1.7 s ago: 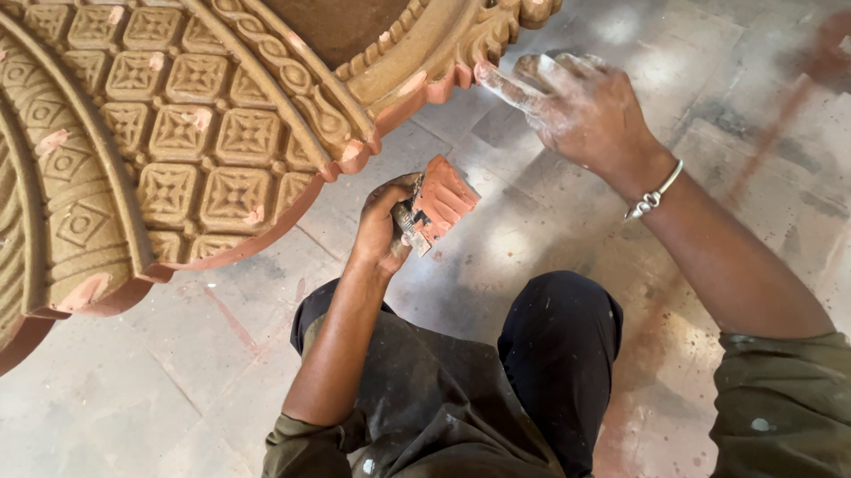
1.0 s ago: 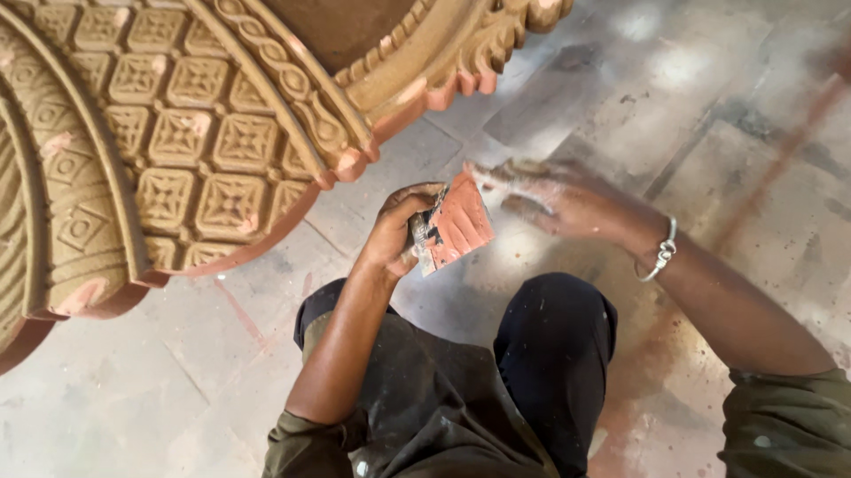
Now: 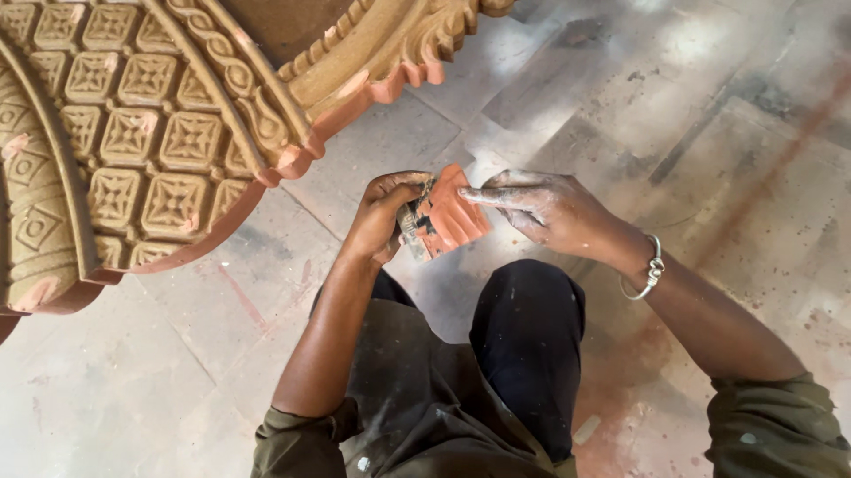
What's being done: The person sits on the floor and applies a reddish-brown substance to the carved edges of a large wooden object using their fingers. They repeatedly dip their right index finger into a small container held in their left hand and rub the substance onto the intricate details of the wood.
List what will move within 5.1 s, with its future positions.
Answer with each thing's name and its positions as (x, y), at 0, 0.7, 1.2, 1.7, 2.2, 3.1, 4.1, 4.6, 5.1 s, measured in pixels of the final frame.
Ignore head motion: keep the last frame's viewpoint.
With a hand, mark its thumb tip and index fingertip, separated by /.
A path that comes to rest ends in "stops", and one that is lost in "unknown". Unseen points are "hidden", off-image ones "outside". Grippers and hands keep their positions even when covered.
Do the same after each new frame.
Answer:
flat metal scraper with reddish-brown putty: (445, 214) (427, 183) (443, 174) (425, 156) (402, 166) (429, 182) stops
left hand: (416, 195)/(437, 187) (397, 171)/(418, 158) (417, 156)/(438, 148) (408, 112)/(431, 119) (373, 153)/(401, 138) (400, 173)/(417, 152) (395, 178)/(410, 158) stops
right hand: (506, 216)/(465, 195) (478, 86)/(455, 25) (469, 87)/(464, 11) (455, 123)/(458, 56) (468, 115)/(461, 38) (508, 31)/outside (490, 30)/outside (484, 30)/outside (472, 63)/outside

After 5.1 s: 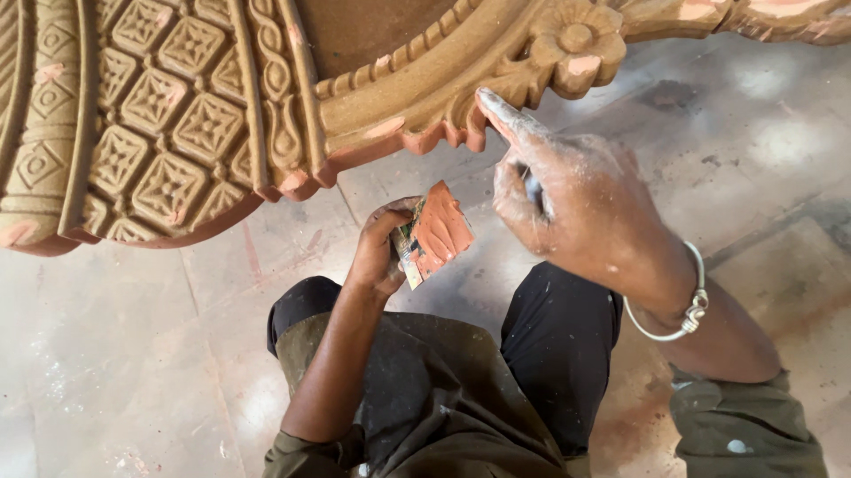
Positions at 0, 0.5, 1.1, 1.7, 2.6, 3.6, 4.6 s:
left hand: (406, 219)/(429, 203) (403, 216)/(429, 204) (405, 224)/(430, 210) (394, 224)/(423, 211) (400, 222)/(425, 207) (395, 228)/(414, 212) (396, 228)/(418, 210)
right hand: (504, 177)/(487, 89) (508, 232)/(494, 155) (560, 135)/(498, 121) (540, 115)/(489, 86) (545, 171)/(509, 147) (535, 187)/(551, 145) (549, 147)/(523, 109)

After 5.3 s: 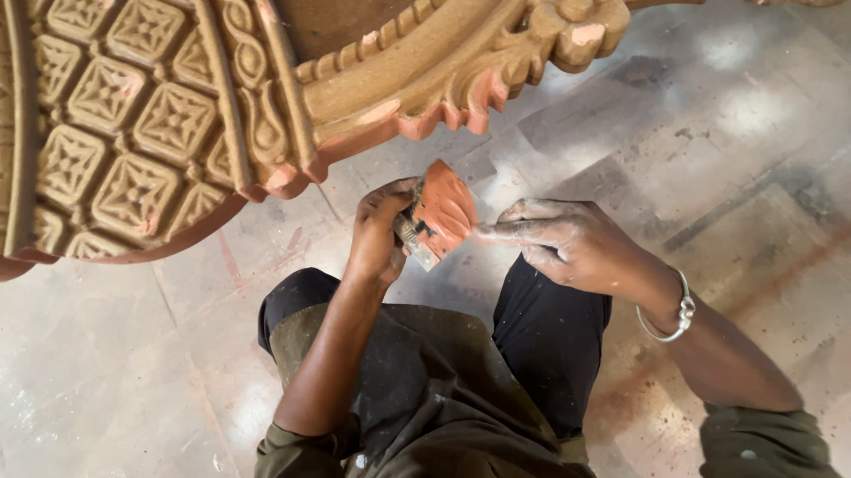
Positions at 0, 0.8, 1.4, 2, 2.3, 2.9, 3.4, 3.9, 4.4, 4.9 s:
flat metal scraper with reddish-brown putty: (439, 212) (443, 216) (442, 215) (434, 222) (435, 217) (437, 218) (429, 222) (445, 234) (442, 215) (436, 214)
left hand: (405, 198)/(424, 185) (409, 202)/(435, 189) (408, 203)/(429, 191) (403, 205)/(425, 190) (403, 204)/(425, 191) (405, 206)/(430, 193) (408, 210)/(436, 195) (415, 210)/(439, 195) (411, 197)/(429, 187) (402, 201)/(424, 186)
right hand: (522, 244)/(477, 227) (532, 156)/(532, 109) (548, 125)/(560, 74) (561, 102)/(591, 21) (517, 156)/(541, 91) (496, 178)/(506, 118) (551, 158)/(558, 97) (524, 215)/(495, 175) (509, 267)/(472, 234) (521, 141)/(539, 85)

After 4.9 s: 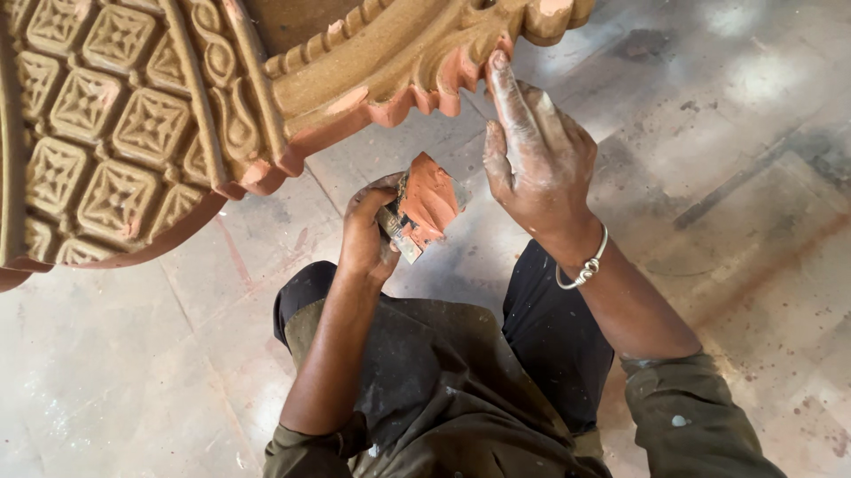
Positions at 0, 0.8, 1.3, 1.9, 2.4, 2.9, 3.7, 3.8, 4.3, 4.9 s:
flat metal scraper with reddish-brown putty: (424, 204) (434, 209) (431, 212) (436, 207) (441, 208) (458, 206) (460, 196) (459, 196) (451, 196) (428, 196)
left hand: (389, 194)/(410, 178) (401, 195)/(427, 175) (401, 197)/(429, 179) (404, 195)/(431, 177) (409, 196)/(437, 179) (428, 183)/(446, 172) (424, 180)/(451, 166) (424, 181)/(449, 168) (414, 181)/(439, 166) (398, 185)/(424, 168)
right hand: (495, 122)/(501, 63) (509, 116)/(494, 67) (525, 118)/(508, 76) (510, 117)/(486, 84) (553, 111)/(528, 72) (532, 206)/(486, 183) (554, 98)/(544, 19) (535, 88)/(539, 2) (500, 114)/(529, 49) (490, 129)/(534, 53)

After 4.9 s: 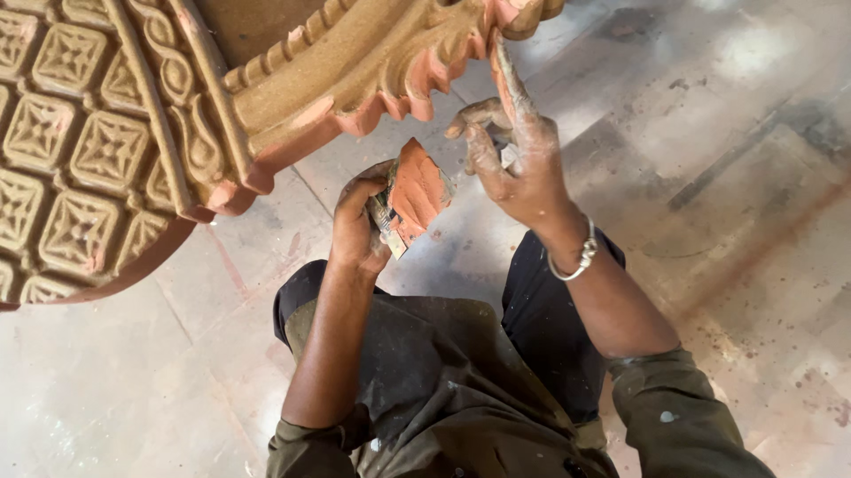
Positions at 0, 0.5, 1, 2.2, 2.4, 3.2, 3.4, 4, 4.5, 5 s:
flat metal scraper with reddish-brown putty: (412, 195) (410, 209) (423, 207) (420, 212) (417, 212) (428, 188) (434, 193) (432, 201) (418, 211) (427, 213)
left hand: (381, 186)/(406, 167) (387, 194)/(413, 176) (391, 195)/(417, 175) (390, 201)/(418, 179) (386, 198)/(413, 178) (394, 183)/(414, 167) (399, 184)/(422, 166) (399, 191)/(421, 177) (386, 192)/(410, 176) (399, 199)/(420, 182)
right hand: (465, 124)/(501, 43) (512, 187)/(485, 168) (525, 103)/(524, 31) (488, 108)/(495, 38) (484, 127)/(502, 69) (521, 179)/(487, 148) (524, 100)/(509, 24) (513, 92)/(524, 17) (481, 109)/(516, 38) (477, 162)/(472, 96)

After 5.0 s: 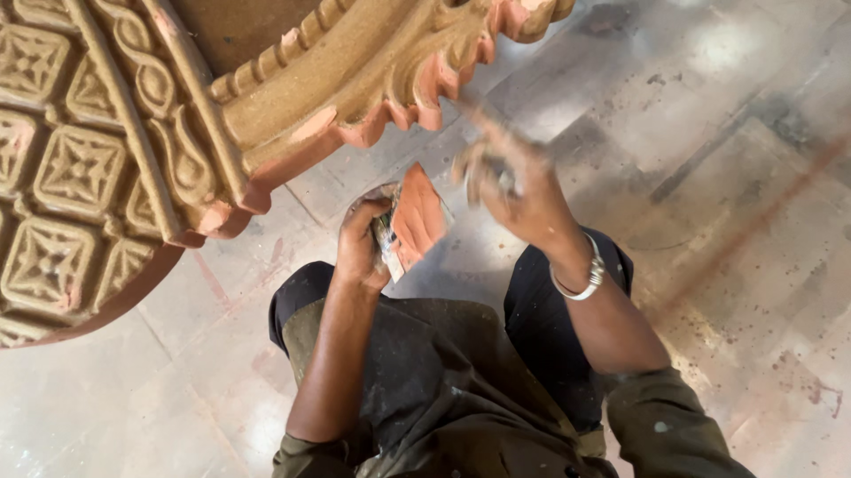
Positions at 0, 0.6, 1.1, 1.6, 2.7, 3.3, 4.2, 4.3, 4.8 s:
flat metal scraper with reddish-brown putty: (415, 220) (440, 227) (437, 222) (452, 224) (435, 221) (443, 208) (456, 227) (451, 225) (444, 202)
left hand: (385, 207)/(407, 189) (409, 208)/(429, 192) (406, 205)/(431, 190) (416, 202)/(435, 187) (398, 207)/(421, 189) (406, 198)/(432, 181) (425, 205)/(447, 191) (424, 204)/(446, 192) (407, 189)/(424, 178)
right hand: (467, 170)/(462, 102) (544, 72)/(535, 15) (528, 64)/outside (525, 237)/(481, 211) (575, 54)/(563, 10) (583, 56)/(578, 2) (512, 223)/(482, 183) (527, 213)/(491, 184) (524, 224)/(500, 219)

